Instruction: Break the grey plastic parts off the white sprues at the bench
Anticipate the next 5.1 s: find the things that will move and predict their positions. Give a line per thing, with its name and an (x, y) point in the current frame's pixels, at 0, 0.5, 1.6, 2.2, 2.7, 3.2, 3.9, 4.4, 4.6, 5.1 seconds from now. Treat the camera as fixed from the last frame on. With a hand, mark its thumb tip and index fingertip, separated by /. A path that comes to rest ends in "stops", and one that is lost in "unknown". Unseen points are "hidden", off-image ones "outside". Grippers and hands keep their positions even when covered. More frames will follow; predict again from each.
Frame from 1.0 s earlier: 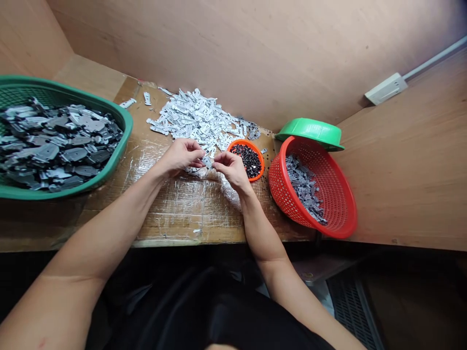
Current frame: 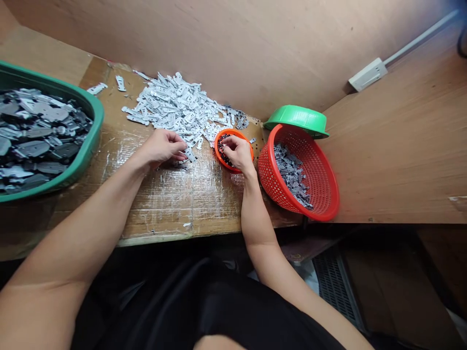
grey metal plate with holes: (190, 154) (192, 158) (192, 160) (162, 139) (160, 138) (172, 145) (179, 149) (184, 150) (188, 153) (188, 152)
white metal strip: hidden hidden hidden hidden (187, 160) (196, 149) (189, 151) stops
left hand: (190, 151)/(185, 149) (194, 154)/(187, 152) (196, 155)/(189, 154) (166, 133)/(160, 131) (163, 130)/(157, 128) (180, 140)/(171, 137) (185, 145)/(178, 142) (187, 144)/(181, 142) (192, 150)/(179, 142) (192, 148)/(186, 141)
right hand: (223, 149)/(221, 148) (189, 154)/(192, 154) (189, 154)/(192, 157) (184, 168)/(185, 170) (187, 155)/(186, 159) (193, 151)/(199, 149) (188, 150)/(196, 151) (187, 151)/(198, 152) (184, 152)/(197, 153) (182, 149)/(194, 162)

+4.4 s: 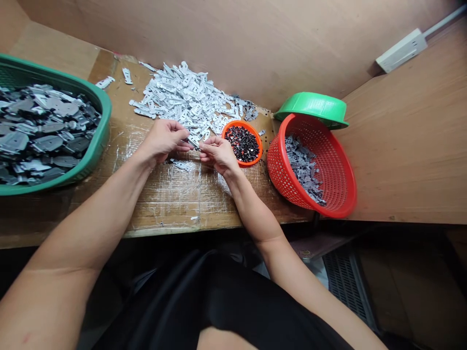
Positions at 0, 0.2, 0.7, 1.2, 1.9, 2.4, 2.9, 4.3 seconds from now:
grey metal plate with holes: (190, 143) (194, 145) (194, 145) (199, 146) (206, 145) (204, 145) (207, 141) hidden
white metal strip: (196, 146) (198, 147) (197, 146) (202, 145) (208, 144) (206, 144) (208, 142) hidden
left hand: (193, 137)/(187, 134) (198, 142)/(185, 134) (198, 140)/(192, 133) (208, 150)/(197, 153) (210, 152)/(202, 159) (206, 150)/(205, 153) (205, 146)/(206, 150) (192, 146)/(178, 145)
right hand: (193, 144)/(205, 144) (190, 145)/(203, 146) (188, 142)/(200, 155) (202, 146)/(198, 146) (207, 133)/(213, 153) (203, 146)/(205, 146) (210, 139)/(207, 142) (235, 148)/(228, 150)

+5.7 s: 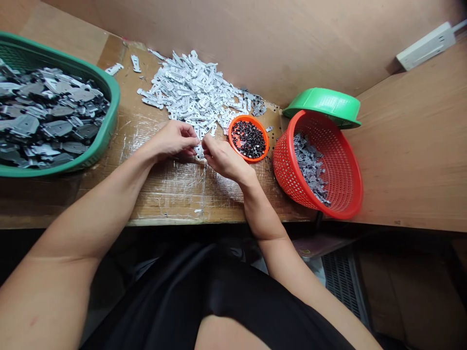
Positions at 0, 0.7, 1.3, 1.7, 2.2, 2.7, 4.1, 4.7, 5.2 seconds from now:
grey metal plate with holes: (199, 151) (199, 151) (195, 142) (199, 145) (200, 148) (199, 148) (174, 129) (181, 130) (183, 132)
left hand: (203, 146)/(195, 144) (201, 144)/(195, 142) (197, 138)/(192, 135) (201, 142)/(195, 139) (201, 145)/(196, 141) (200, 146)/(196, 140) (179, 122)/(174, 119) (185, 124)/(175, 122) (188, 127)/(179, 124)
right hand: (205, 157)/(200, 154) (215, 146)/(209, 149) (240, 135)/(237, 136) (218, 143)/(219, 142) (192, 140)/(208, 148) (206, 149)/(207, 149) (203, 138)/(202, 141) (208, 147)/(209, 150) (219, 153)/(228, 158)

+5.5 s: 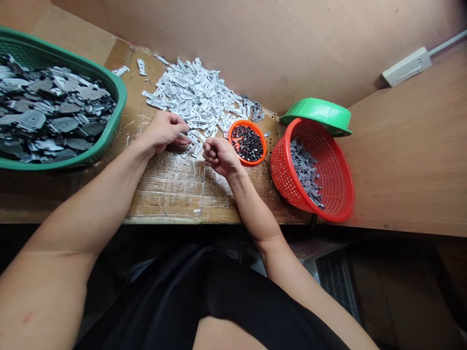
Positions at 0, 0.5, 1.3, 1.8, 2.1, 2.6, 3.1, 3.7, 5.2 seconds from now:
grey metal plate with holes: (190, 136) (189, 136) (193, 137) (194, 138) (197, 140) (202, 140) (207, 135) (210, 142) hidden
left hand: (191, 132)/(187, 129) (194, 134)/(188, 128) (197, 134)/(189, 129) (197, 136)/(187, 130) (204, 133)/(189, 131) (208, 145)/(202, 142) (207, 143)/(204, 141) (219, 143)/(207, 153) (199, 118)/(203, 109)
right hand: (202, 137)/(211, 150) (196, 138)/(204, 147) (194, 140)/(203, 150) (190, 137)/(202, 148) (192, 139)/(199, 148) (202, 144)/(199, 141) (208, 135)/(209, 138) (208, 132)/(213, 146) (236, 145)/(230, 146)

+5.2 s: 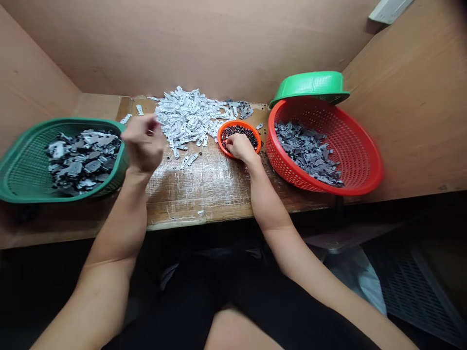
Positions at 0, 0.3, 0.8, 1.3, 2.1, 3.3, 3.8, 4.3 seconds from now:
handful of grey metal plates: hidden hidden hidden (289, 136) (323, 132) (198, 177) stops
grey metal plate with holes: hidden hidden hidden hidden hidden hidden (189, 147) (181, 143)
left hand: (178, 134)/(180, 125) (191, 152)/(190, 154) (179, 136)/(178, 139) (173, 138)/(172, 140) (172, 134)/(170, 137) (197, 162)/(198, 160) (191, 153)/(189, 149) (186, 149)/(183, 140)
right hand: (231, 146)/(226, 148) (232, 146)/(227, 149) (283, 136)/(287, 131) (281, 147)/(283, 127) (316, 135)/(319, 130) (220, 147)/(220, 149) (230, 147)/(229, 148) (231, 144)/(229, 146)

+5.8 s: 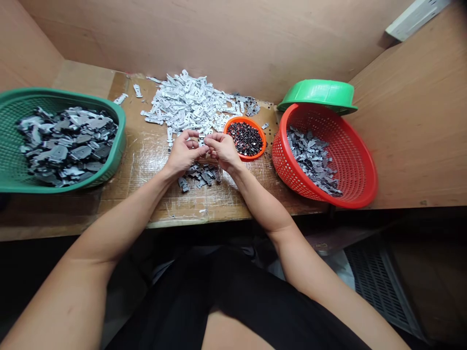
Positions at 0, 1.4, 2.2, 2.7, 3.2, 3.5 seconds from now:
grey metal plate with holes: (202, 142) (187, 141) (188, 142) (190, 143) (163, 123) (167, 127)
left hand: (209, 151)/(198, 137) (186, 134)/(178, 133) (190, 135)/(182, 136) (190, 135)/(181, 136) (163, 120)/(157, 121) (169, 123)/(161, 123)
right hand: (196, 136)/(205, 141) (231, 137)/(228, 138) (193, 147)/(194, 154) (197, 143)/(196, 146) (182, 158)/(183, 163) (192, 156)/(188, 157)

